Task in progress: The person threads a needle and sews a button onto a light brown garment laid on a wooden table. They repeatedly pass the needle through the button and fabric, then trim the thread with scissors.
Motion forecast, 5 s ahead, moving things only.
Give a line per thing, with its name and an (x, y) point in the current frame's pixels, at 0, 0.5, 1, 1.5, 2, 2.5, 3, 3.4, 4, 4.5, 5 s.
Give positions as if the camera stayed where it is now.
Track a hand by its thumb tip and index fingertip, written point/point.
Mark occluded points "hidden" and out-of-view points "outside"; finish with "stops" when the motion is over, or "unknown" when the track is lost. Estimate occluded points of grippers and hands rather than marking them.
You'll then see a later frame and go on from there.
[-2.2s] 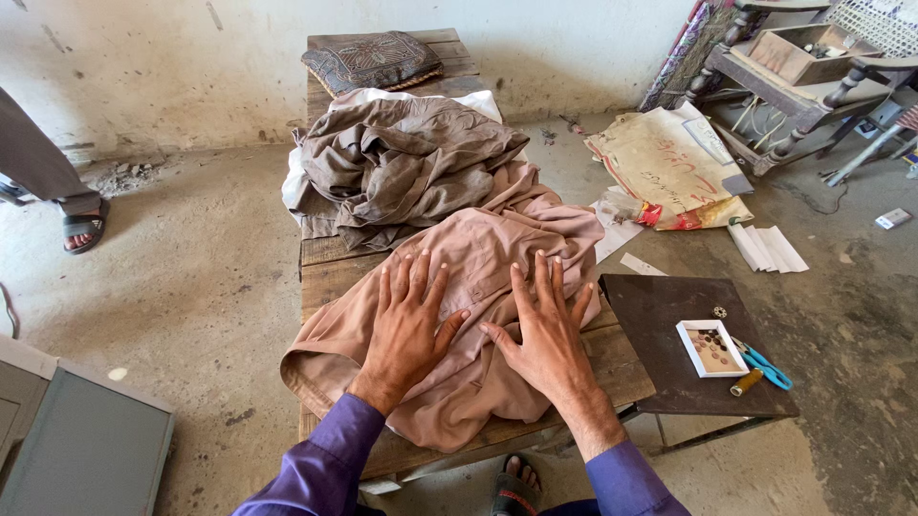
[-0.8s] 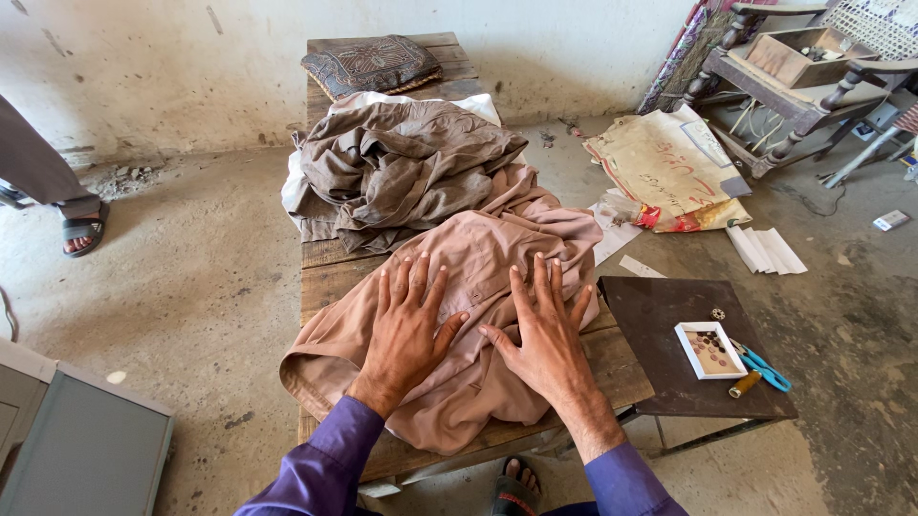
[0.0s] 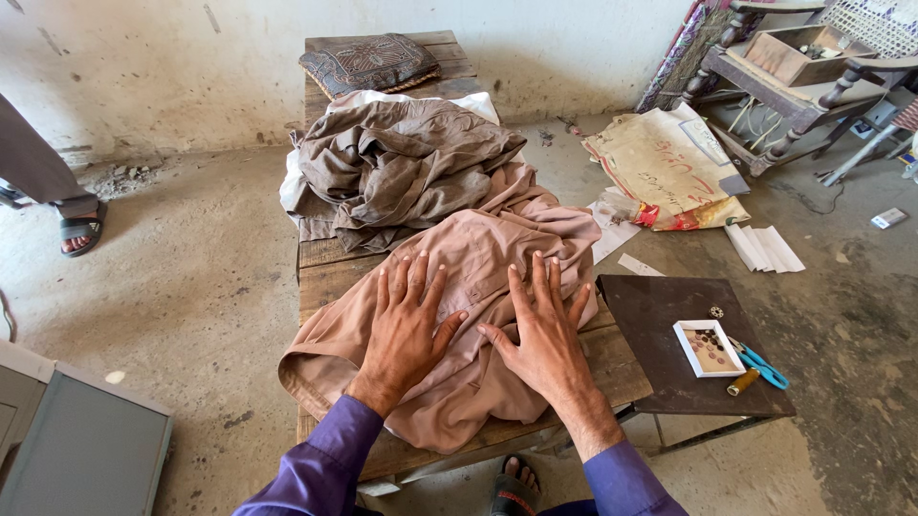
sewing needle: hidden hidden hidden hidden hidden hidden hidden hidden hidden (708, 356) (695, 372)
left hand: (464, 314)/(439, 264) (462, 315)/(438, 265) (472, 319)/(457, 318) (525, 360)/(511, 352) (578, 389)/(571, 378) (667, 395)/(659, 387) (668, 402)/(662, 394) (670, 401)/(663, 393) (674, 402)/(668, 394) (683, 379)/(675, 360) (701, 348)/(701, 363)
right hand: (481, 330)/(515, 265) (482, 330)/(515, 267) (511, 310)/(518, 303) (595, 298)/(606, 298) (735, 339)/(732, 341) (717, 373)/(718, 366) (706, 374)/(716, 371) (696, 369)/(716, 367) (707, 366)/(728, 374) (710, 366)/(712, 375) (698, 386)/(699, 391)

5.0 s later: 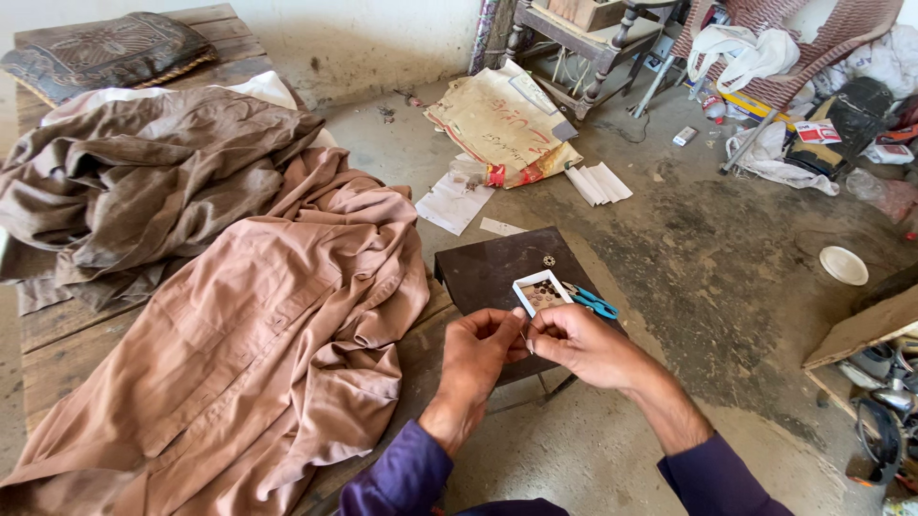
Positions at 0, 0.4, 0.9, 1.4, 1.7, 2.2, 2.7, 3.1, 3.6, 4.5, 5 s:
sewing needle: (524, 334) (457, 323) (432, 371) (454, 393) (450, 381) (472, 383) (471, 376) (470, 300) (488, 304) (498, 316) (449, 292)
golden brown thread spool: (576, 333) (576, 333) (576, 333) (576, 333) (576, 333) (583, 329) (586, 328) (527, 333) (502, 341) (509, 345) (511, 337)
left hand: (520, 311)/(526, 324) (421, 329)/(433, 323) (415, 380)/(432, 369) (439, 411)/(451, 419) (444, 398)/(452, 402) (464, 396)/(476, 402) (465, 386)/(478, 398) (461, 306)/(482, 314) (482, 311)/(497, 321) (486, 327)/(506, 342) (437, 311)/(450, 312)
right hand: (531, 346)/(533, 351) (492, 337)/(481, 326) (448, 373)/(445, 354) (463, 401)/(463, 380) (551, 336)/(581, 305) (566, 346)/(590, 310) (572, 347)/(594, 308) (538, 371)/(526, 304) (530, 381)/(503, 297) (533, 387)/(504, 305) (526, 376)/(504, 308)

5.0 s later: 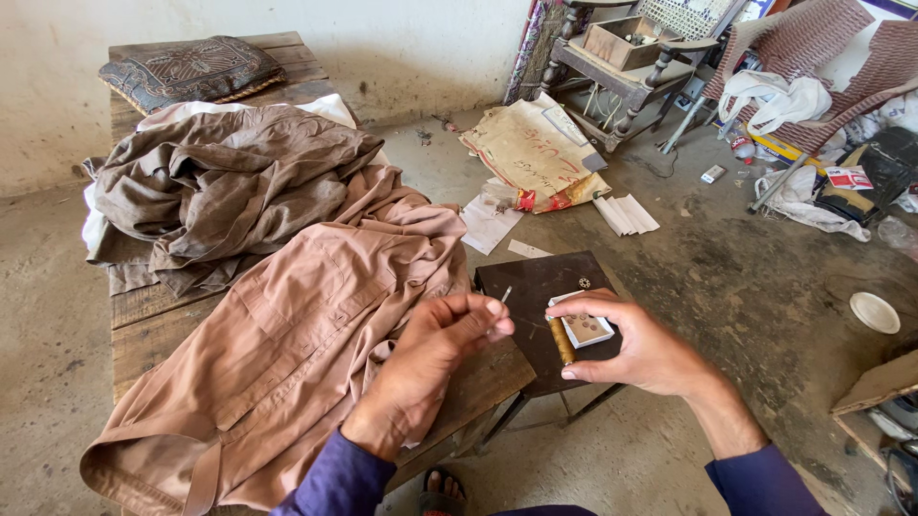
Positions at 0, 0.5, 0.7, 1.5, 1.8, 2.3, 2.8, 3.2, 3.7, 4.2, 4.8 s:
sewing needle: (505, 297) (408, 275) (366, 271) (382, 297) (384, 296) (365, 349) (325, 370) stops
golden brown thread spool: (561, 341) (571, 330) (579, 327) (574, 326) (565, 330) stops
left hand: (494, 312)/(504, 315) (392, 285)/(412, 290) (348, 282)/(368, 280) (357, 305)/(375, 311) (363, 306)/(378, 311) (346, 350)/(363, 359) (314, 381)/(334, 384) (305, 383)/(321, 386) stops
right hand: (568, 382)/(549, 317) (572, 358)/(557, 306) (580, 356)/(565, 305) (583, 352)/(564, 303) (576, 330)/(561, 292) (468, 286)/(451, 279) (324, 377)/(322, 364) (348, 394)/(347, 387) (368, 390)/(366, 383) (378, 391)/(377, 386) (347, 386)/(340, 362)

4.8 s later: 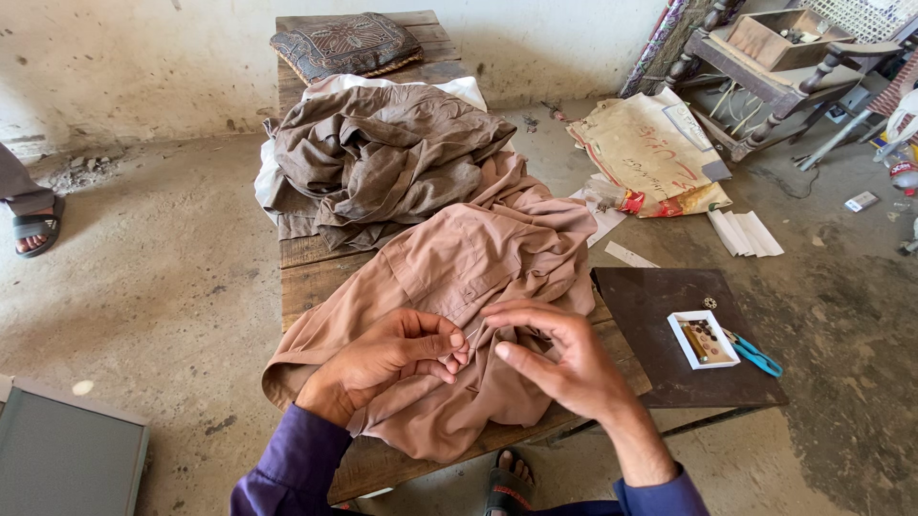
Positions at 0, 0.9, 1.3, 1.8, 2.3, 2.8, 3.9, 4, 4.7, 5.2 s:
sewing needle: (468, 337) (472, 342) (474, 338) (473, 340) (510, 357) (518, 368) stops
left hand: (454, 341)/(466, 346) (461, 347)/(471, 352) (460, 344)/(473, 348) (465, 341)/(478, 344) (493, 371)/(504, 363) (501, 381)/(510, 365) (510, 379)/(515, 365) stops
right hand: (501, 355)/(490, 332) (479, 359)/(477, 358) (483, 358)/(480, 354) (510, 350)/(509, 347) (525, 362)/(532, 350) stops

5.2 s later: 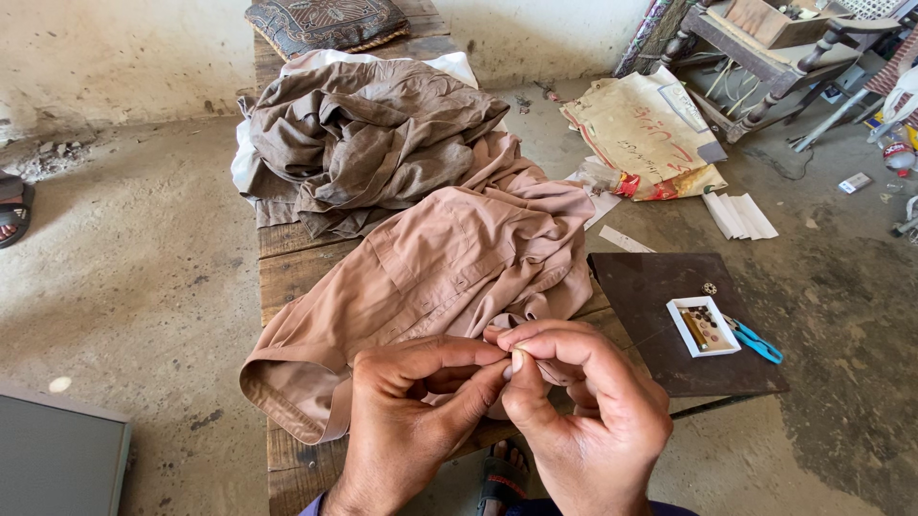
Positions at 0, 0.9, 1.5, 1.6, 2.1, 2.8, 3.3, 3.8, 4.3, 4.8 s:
sewing needle: (511, 358) (506, 359) (493, 338) (498, 340) (485, 363) (491, 371) (485, 361) (488, 342) (496, 332) (496, 332)
left hand: (500, 373)/(503, 358) (501, 372)/(506, 355) (489, 362)/(488, 345) (483, 362)/(483, 343) (472, 355)/(493, 335) (484, 377)/(482, 366) (464, 337)/(462, 337) (411, 293)/(425, 301) (355, 261)/(375, 271) (321, 241)/(335, 253)
right hand: (515, 356)/(527, 341) (510, 355)/(523, 337) (506, 345)/(503, 328) (509, 343)/(506, 328) (506, 371)/(491, 369) (506, 377)/(491, 374) (501, 371)/(493, 358) (499, 356)/(495, 340) (502, 339)/(499, 313) (502, 341)/(494, 316)

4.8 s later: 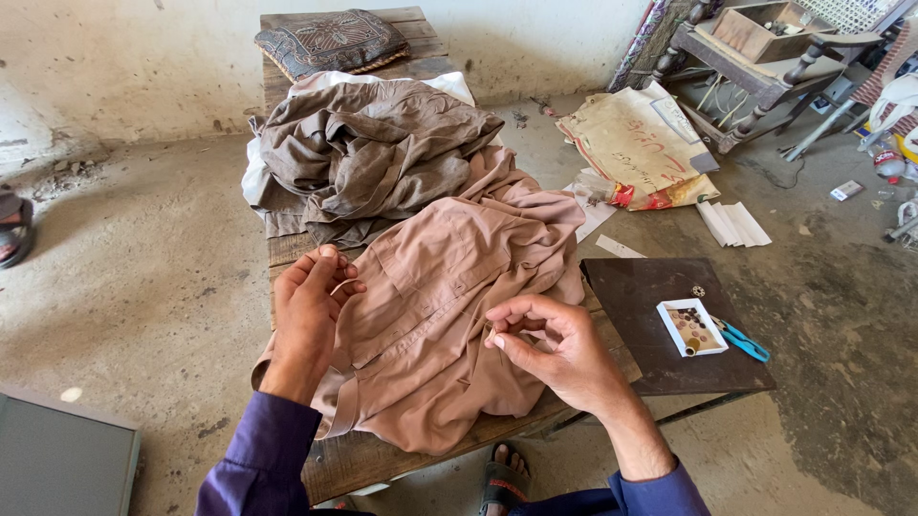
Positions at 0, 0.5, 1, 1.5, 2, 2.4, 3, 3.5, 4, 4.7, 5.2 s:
sewing needle: (492, 334) (495, 348) (510, 364) (508, 314) (483, 320) (473, 312) (452, 301) (447, 298) (437, 286) (451, 286) (567, 184)
left hand: (325, 250)/(339, 261) (326, 250)/(337, 263) (347, 274)/(355, 288) (363, 277)/(362, 257) (478, 332)/(476, 319) (459, 320)/(463, 312) (437, 307)/(439, 300) (432, 302)/(432, 296) (422, 291)/(424, 288) (436, 290)/(438, 288) (555, 181)/(549, 187)
right hand: (497, 343)/(490, 319) (505, 356)/(490, 336) (519, 349)/(510, 338) (522, 322)/(513, 301) (496, 327)/(492, 304) (531, 306)/(516, 284) (568, 298)/(561, 261) (577, 289)/(583, 279) (638, 292)/(634, 288) (700, 287)/(699, 286) (733, 293)/(733, 293)

